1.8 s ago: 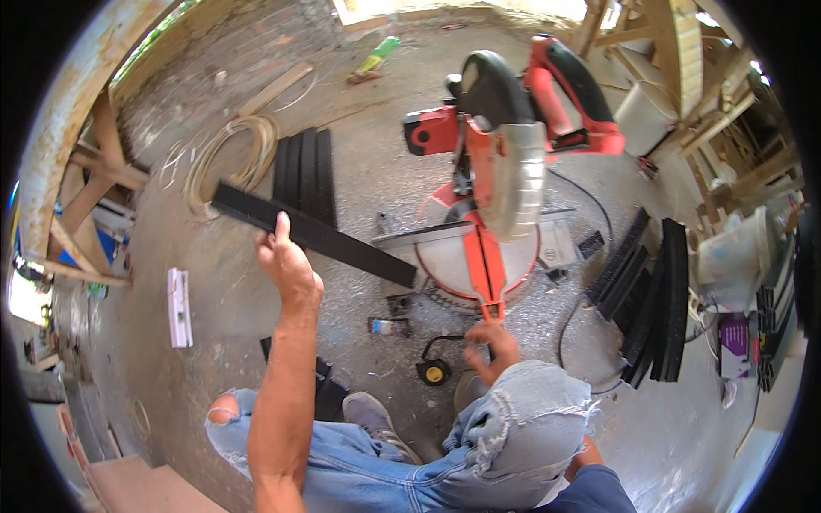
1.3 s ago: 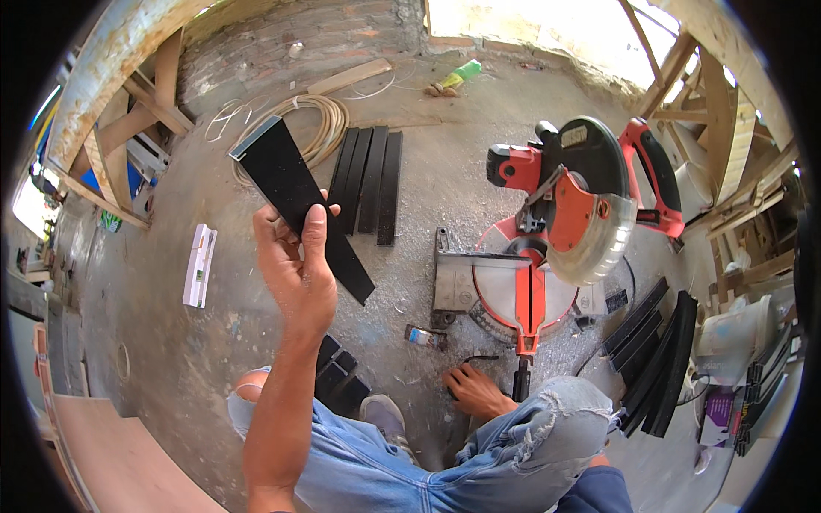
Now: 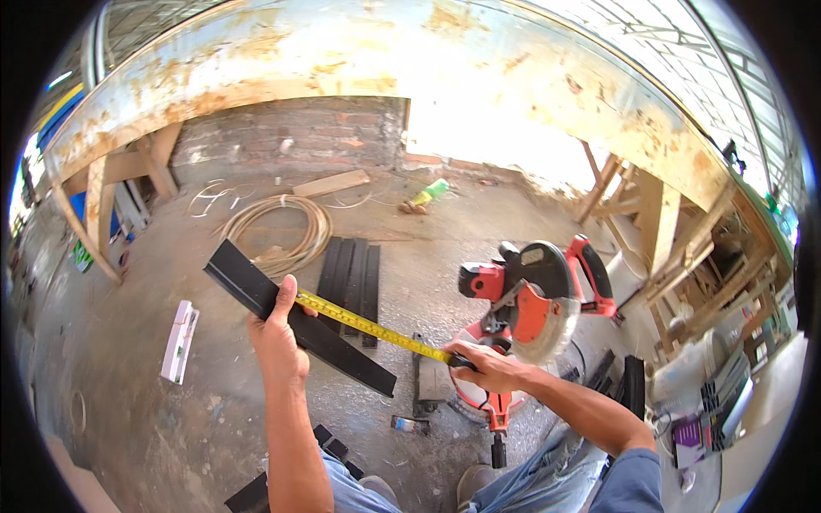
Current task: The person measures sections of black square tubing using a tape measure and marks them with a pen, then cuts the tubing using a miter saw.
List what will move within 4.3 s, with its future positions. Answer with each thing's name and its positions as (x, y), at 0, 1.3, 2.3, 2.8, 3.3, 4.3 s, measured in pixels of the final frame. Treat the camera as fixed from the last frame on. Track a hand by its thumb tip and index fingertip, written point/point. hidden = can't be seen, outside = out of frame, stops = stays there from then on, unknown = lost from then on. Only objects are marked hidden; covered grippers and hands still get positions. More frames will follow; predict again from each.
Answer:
black and yellow tape measure: (463, 362) (464, 357) (494, 347) stops
left hand: (294, 273)/(300, 289) (199, 306)/(256, 287) (168, 302)/(215, 288) (166, 301)/(217, 289) (167, 301)/(218, 287) (194, 282)/(242, 279)
right hand: (452, 371)/(445, 347) (452, 370)/(445, 337) (472, 359)/(471, 325) (472, 360)/(472, 326) stops

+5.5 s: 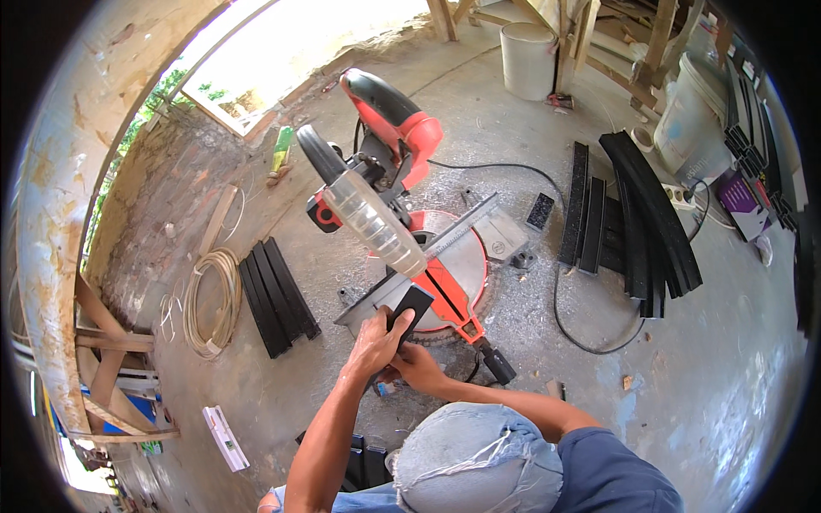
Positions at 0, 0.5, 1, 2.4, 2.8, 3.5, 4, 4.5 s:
black square tubing piece: (389, 336) (362, 343) (357, 328) (371, 320) stops
red and black miter saw: (369, 195) (369, 195) (369, 195) (413, 246) stops
left hand: (411, 314)/(391, 323) (408, 322)/(403, 294) (402, 314)/(412, 286) (418, 303)/(417, 280) (417, 303)/(417, 280) (417, 304)/(417, 281) (411, 306)/(408, 293) (403, 313)/(403, 289)
right hand: (383, 355)/(380, 357) (382, 335)/(380, 336) (409, 330)/(413, 340) (512, 235)/(512, 172) (509, 241)/(494, 163) (507, 240)/(491, 165) (493, 217)/(497, 170) (495, 216)/(498, 167)

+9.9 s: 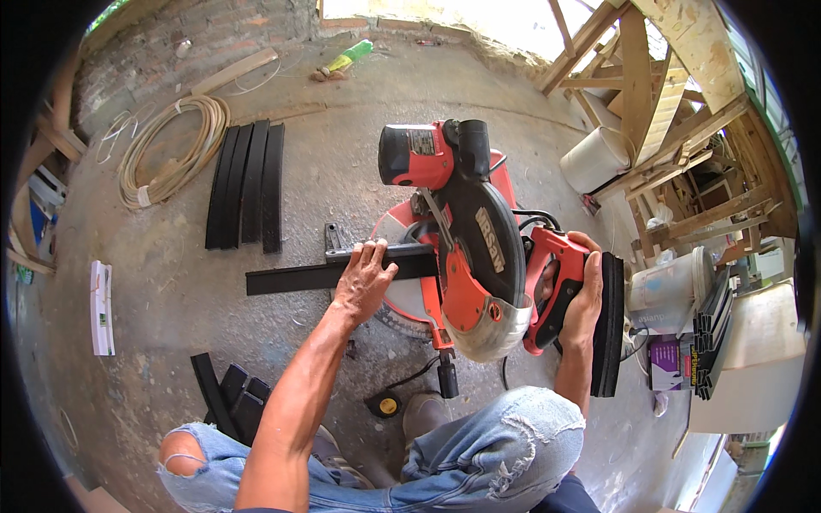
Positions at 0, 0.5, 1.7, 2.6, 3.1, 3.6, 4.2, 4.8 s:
right hand: (600, 252)/(571, 235) (600, 233)/(572, 221) (594, 229)/(564, 219) (595, 228)/(563, 219) unknown

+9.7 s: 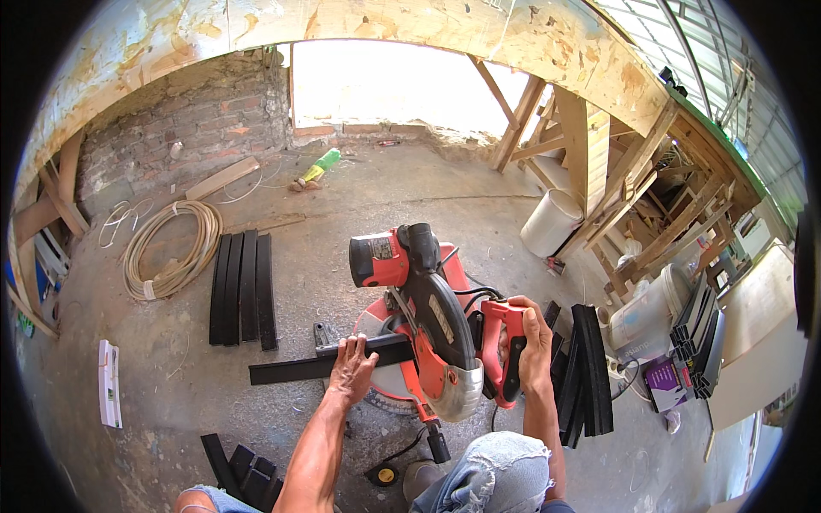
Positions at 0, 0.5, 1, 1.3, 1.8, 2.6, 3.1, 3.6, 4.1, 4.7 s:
right hand: (533, 308)/(509, 302) (534, 310)/(509, 304) (534, 312)/(510, 305) (534, 313)/(510, 307) (534, 318)/(511, 310) (533, 326)/(512, 317) (531, 344)/(509, 331) (531, 329)/(508, 320) (532, 322)/(510, 315) (522, 266)/(504, 258)

